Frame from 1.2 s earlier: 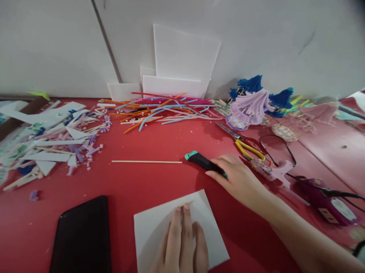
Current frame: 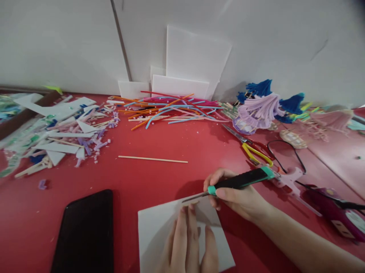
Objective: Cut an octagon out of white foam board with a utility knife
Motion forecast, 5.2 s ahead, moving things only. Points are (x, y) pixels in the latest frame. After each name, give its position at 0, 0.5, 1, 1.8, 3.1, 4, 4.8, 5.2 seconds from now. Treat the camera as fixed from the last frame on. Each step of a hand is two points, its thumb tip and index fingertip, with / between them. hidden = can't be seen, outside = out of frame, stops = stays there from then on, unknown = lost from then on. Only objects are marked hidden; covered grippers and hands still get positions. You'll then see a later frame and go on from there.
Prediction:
black and green utility knife: (237, 182) (238, 183) (243, 183) (249, 182) (259, 172) (215, 230) (261, 227) (233, 200)
white foam board sheet: hidden (184, 237) (184, 237) (184, 237) (184, 237) (183, 240) (183, 253) outside
short wooden stick: hidden hidden hidden (192, 203) (193, 204) hidden (214, 196) (202, 205)
right hand: (217, 192)/(214, 186) (215, 198)/(213, 190) (221, 196)/(218, 190) (227, 195)/(224, 188) (244, 179)/(239, 177) (208, 205)/(201, 207) (228, 199)/(230, 205) (216, 194)/(219, 192)

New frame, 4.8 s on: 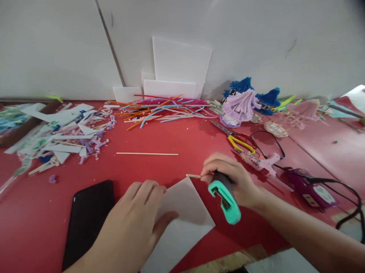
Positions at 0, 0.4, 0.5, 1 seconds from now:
black and green utility knife: (222, 191) (207, 176) (203, 155) (213, 155)
short wooden stick: (194, 176) (182, 182) (177, 180) (183, 184)
left hand: (173, 208)/(167, 194) (176, 179)/(176, 182) (171, 177)/(169, 180) (174, 181)/(174, 186)
right hand: (206, 178)/(205, 181) (197, 176)/(200, 174) (198, 164)/(203, 161) (190, 180)/(186, 177)

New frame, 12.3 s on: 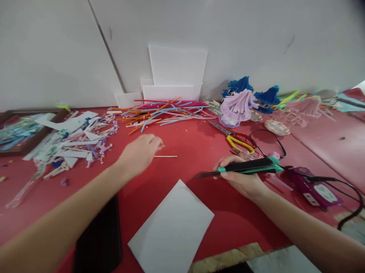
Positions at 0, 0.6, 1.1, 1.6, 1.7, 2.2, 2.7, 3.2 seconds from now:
white foam board sheet: (172, 229) (172, 229) (168, 206) (164, 125) (161, 121) (153, 111) (179, 149) (183, 209)
left hand: (160, 151)/(161, 149) (180, 190)/(172, 172) (176, 176)/(171, 174) (140, 135)/(132, 131) (135, 136)/(129, 130) (133, 142)/(124, 142) (160, 170)/(156, 161) (155, 182)/(156, 162)
right hand: (222, 174)/(224, 167) (224, 168)/(224, 162) (225, 164)/(226, 160) (224, 162)/(223, 159) (223, 163)/(223, 159) (222, 165)/(221, 160) (222, 163)/(222, 158) (226, 159)/(222, 153)

